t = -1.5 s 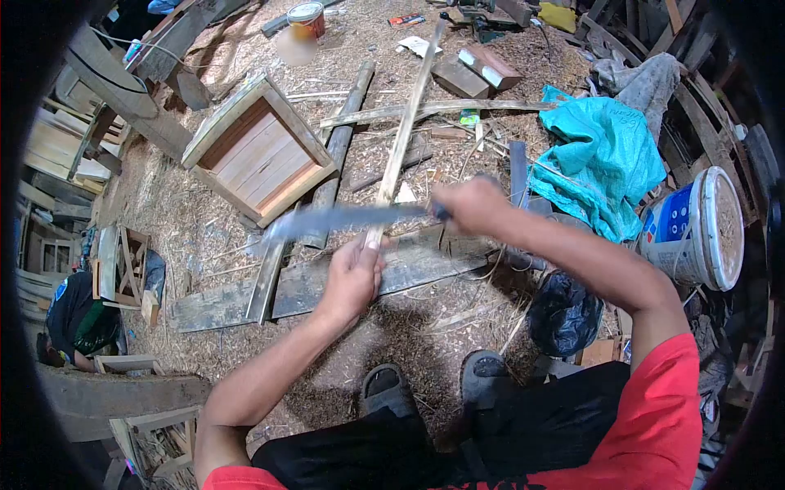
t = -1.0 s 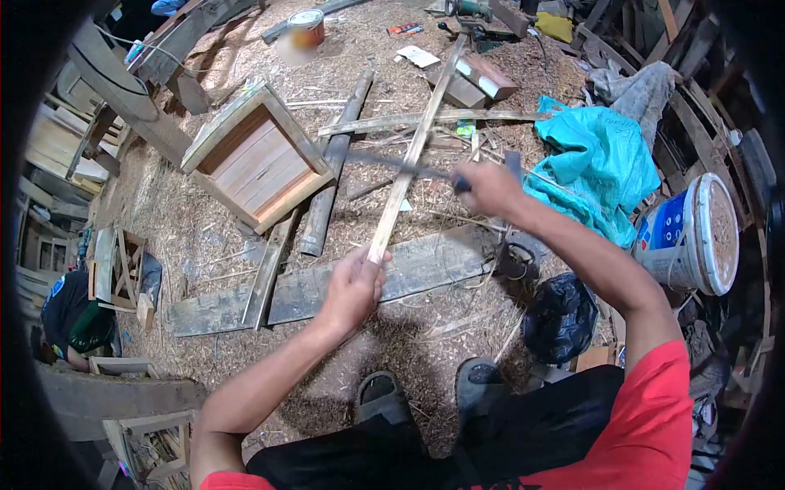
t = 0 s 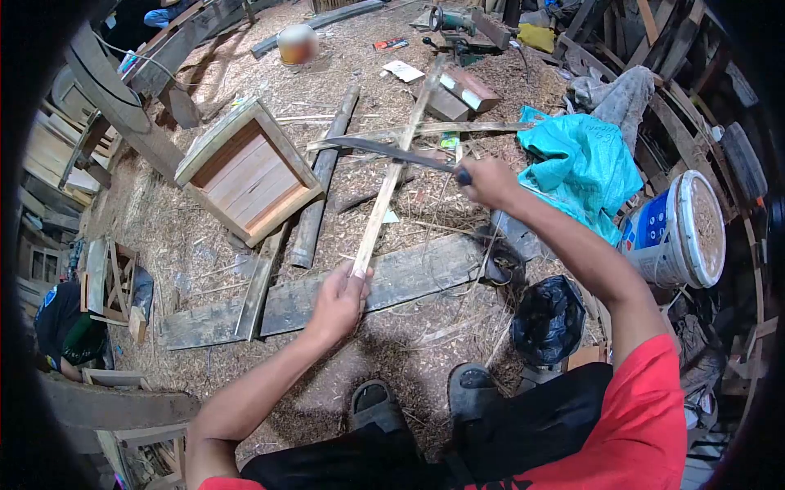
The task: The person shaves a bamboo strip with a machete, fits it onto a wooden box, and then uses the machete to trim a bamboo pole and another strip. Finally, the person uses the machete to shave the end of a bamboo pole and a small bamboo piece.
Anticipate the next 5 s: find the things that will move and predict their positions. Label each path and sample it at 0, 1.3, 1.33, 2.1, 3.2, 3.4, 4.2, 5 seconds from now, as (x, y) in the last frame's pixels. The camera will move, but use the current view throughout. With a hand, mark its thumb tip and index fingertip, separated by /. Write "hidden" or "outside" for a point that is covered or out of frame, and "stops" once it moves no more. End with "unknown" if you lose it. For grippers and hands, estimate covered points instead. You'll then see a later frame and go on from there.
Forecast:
machete: (411, 157) (434, 126) (428, 130) (396, 180) (359, 221) (404, 153) (405, 145) (453, 133)
long bamboo strip: (395, 169) (418, 180) (412, 186) (380, 223) (366, 215) (367, 221) (380, 211) (409, 210)
left hand: (360, 275)/(371, 276) (380, 281)/(392, 281) (383, 272)/(395, 273) (375, 249)/(383, 258) (363, 233)/(373, 239) (365, 244)/(377, 250) (370, 223)/(379, 239) (370, 260)/(375, 272)
right hand: (465, 185)/(462, 172) (421, 168)/(433, 173) (415, 174)/(429, 179) (430, 207)/(441, 196) (412, 224)/(417, 209) (446, 171)/(454, 160) (427, 189)/(442, 191) (444, 161)/(458, 179)

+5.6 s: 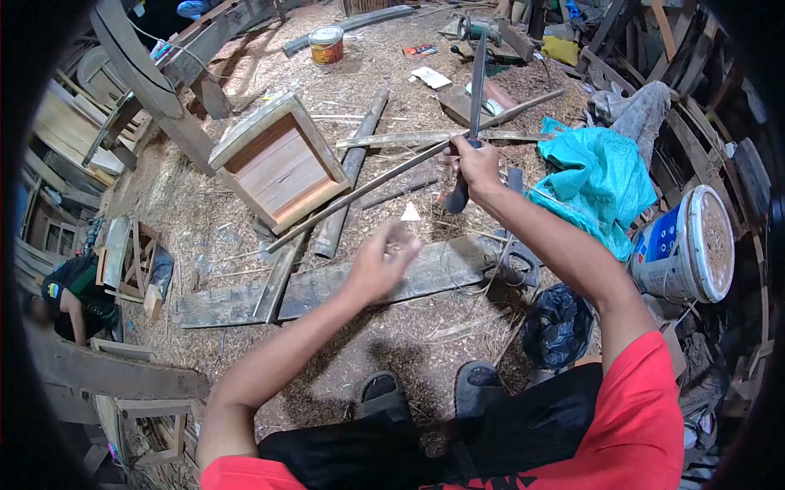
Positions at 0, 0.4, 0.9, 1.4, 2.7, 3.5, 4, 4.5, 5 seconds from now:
machete: (475, 120) (411, 187) (412, 196) (411, 233) (418, 240) (426, 275) (438, 280) (443, 262) (435, 259)
long bamboo strip: (420, 158) (324, 126) (356, 94) (349, 132) (346, 144) (343, 175) (346, 171) (407, 163) (445, 189)
left hand: (414, 240)/(407, 232) (239, 46)/(286, 83) outside outside/(331, 19) outside/(320, 25) (250, 33)/(286, 69) (266, 38)/(297, 67) (414, 194)/(420, 202) (432, 213)/(443, 218)
right hand: (453, 136)/(449, 149) (397, 209)/(409, 234) (392, 229)/(411, 246) (394, 256)/(409, 271) (410, 273)/(426, 285) (423, 302)/(435, 311) (443, 304)/(451, 309) (455, 278)/(470, 280) (523, 261)/(534, 251)

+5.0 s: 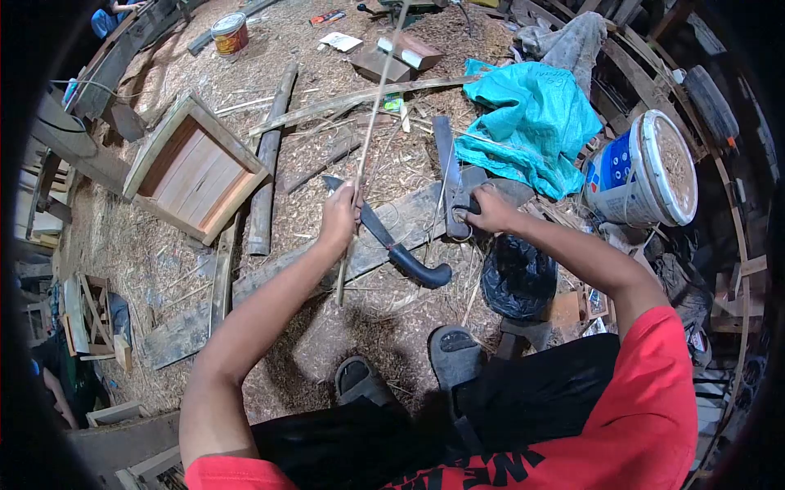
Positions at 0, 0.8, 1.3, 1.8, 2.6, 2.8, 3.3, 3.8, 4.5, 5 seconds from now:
machete: (385, 238) (385, 238) (385, 238) (385, 238) (385, 238) (385, 238) (376, 232) (387, 194) (347, 256) (410, 149)
long bamboo strip: (364, 153) (249, 122) (131, 288) (123, 343) (140, 190) (189, 144) (241, 144) (208, 179) (214, 184) (286, 131)
hand saw: (451, 178) (333, 109) (172, 286) (154, 338) (137, 331) stops
left hand: (355, 182)/(368, 185) (257, 185)/(260, 183) (169, 321)/(177, 320) (155, 369)/(160, 364) (150, 231)/(167, 217) (153, 142)/(181, 119) (217, 116)/(258, 120) (166, 158)/(218, 153) (163, 158)/(205, 158) (239, 108)/(289, 116)
right hand: (467, 212)/(478, 199) (380, 154)/(385, 132) (192, 285)/(192, 273) (145, 334)/(146, 321) (156, 210)/(156, 206) (210, 171)/(212, 167) (386, 263)/(400, 241) (383, 206)/(407, 191) (378, 274)/(372, 255) (449, 177)/(443, 142)

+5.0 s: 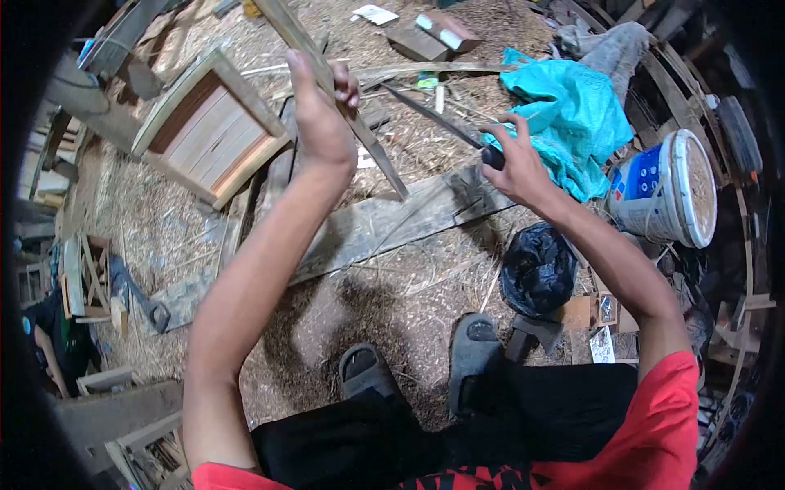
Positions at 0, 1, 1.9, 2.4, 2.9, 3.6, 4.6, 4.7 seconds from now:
machete: (451, 129) (473, 148) (530, 87) (580, 125) (558, 145) (559, 153) (533, 137) (533, 137)
long bamboo strip: (331, 88) (429, 38) (513, 22) (593, 52) (576, 61) (570, 69) (590, 76) (578, 71)
left hand: (281, 55)/(335, 73) (412, 23)/(443, 60) (498, 1)/(518, 43) (601, 13)/(594, 45) (572, 43)/(572, 75) (555, 29)/(576, 63) (586, 38)/(588, 80) (569, 35)/(580, 80)
right hand: (489, 163)/(489, 127) (500, 169)/(504, 150) (546, 114)/(573, 82) (607, 148)/(604, 118) (569, 157)/(578, 157) (569, 167)/(565, 173) (562, 178)/(565, 165) (563, 176)/(566, 162)

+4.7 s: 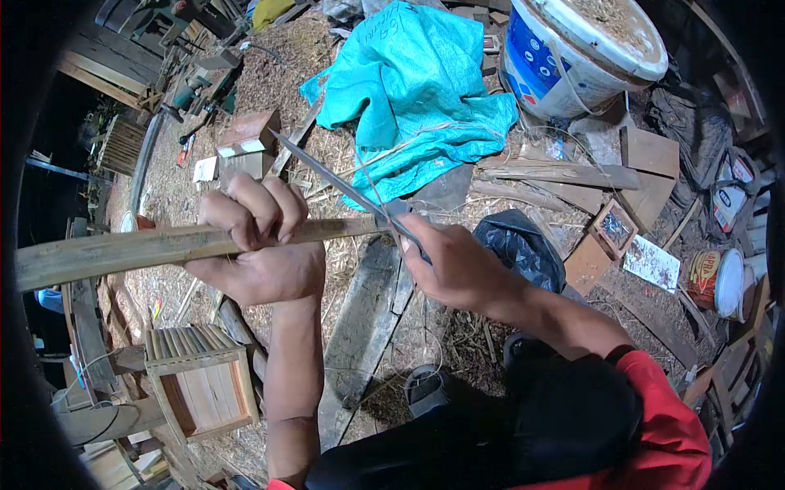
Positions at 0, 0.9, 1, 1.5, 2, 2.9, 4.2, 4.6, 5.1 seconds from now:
machete: (364, 202) (372, 204) (363, 198) (382, 187) (386, 210) (435, 226) (474, 218) (452, 216) (426, 251)
long bamboo strip: (227, 241) (226, 212) (223, 206) (220, 216) (230, 212) (252, 215) (351, 287) (354, 278) (357, 290)
left hand: (163, 261)/(244, 239) (165, 223)/(247, 208) (164, 224)/(251, 207) (161, 234)/(243, 217) (168, 222)/(256, 208) (156, 226)/(219, 198) (356, 304)/(346, 297) (360, 282)/(348, 271) (362, 290)/(352, 286)
right hand: (410, 249)/(403, 221) (420, 247)/(409, 226) (416, 247)/(410, 228) (426, 244)/(417, 224) (427, 251)/(421, 232) (460, 258)/(460, 250) (464, 242)/(464, 232) (454, 251)/(453, 243) (433, 271)/(433, 272)

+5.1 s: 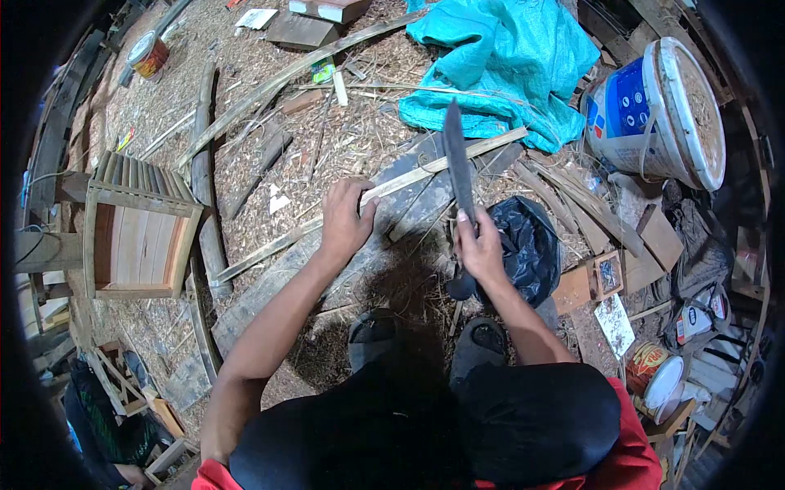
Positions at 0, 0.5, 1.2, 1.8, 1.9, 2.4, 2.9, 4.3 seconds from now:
machete: (462, 194) (426, 195) (417, 205) (426, 198) (410, 204) (514, 178) (424, 132) (436, 164)
long bamboo strip: (372, 195) (382, 206) (381, 207) (380, 210) (377, 211) (356, 202) (295, 168) (196, 219)
left hand: (376, 198)/(369, 188) (385, 210)/(380, 201) (388, 213)/(386, 199) (391, 214)/(386, 203) (391, 215)/(384, 204) (369, 206)/(358, 193) (297, 172)/(291, 164) (122, 279)/(124, 277)
right hand: (461, 215)/(457, 217) (436, 234)/(437, 222) (429, 244)/(431, 214) (435, 244)/(440, 213) (431, 253)/(432, 231) (494, 214)/(512, 195) (394, 192)/(400, 158) (138, 211)/(145, 184)

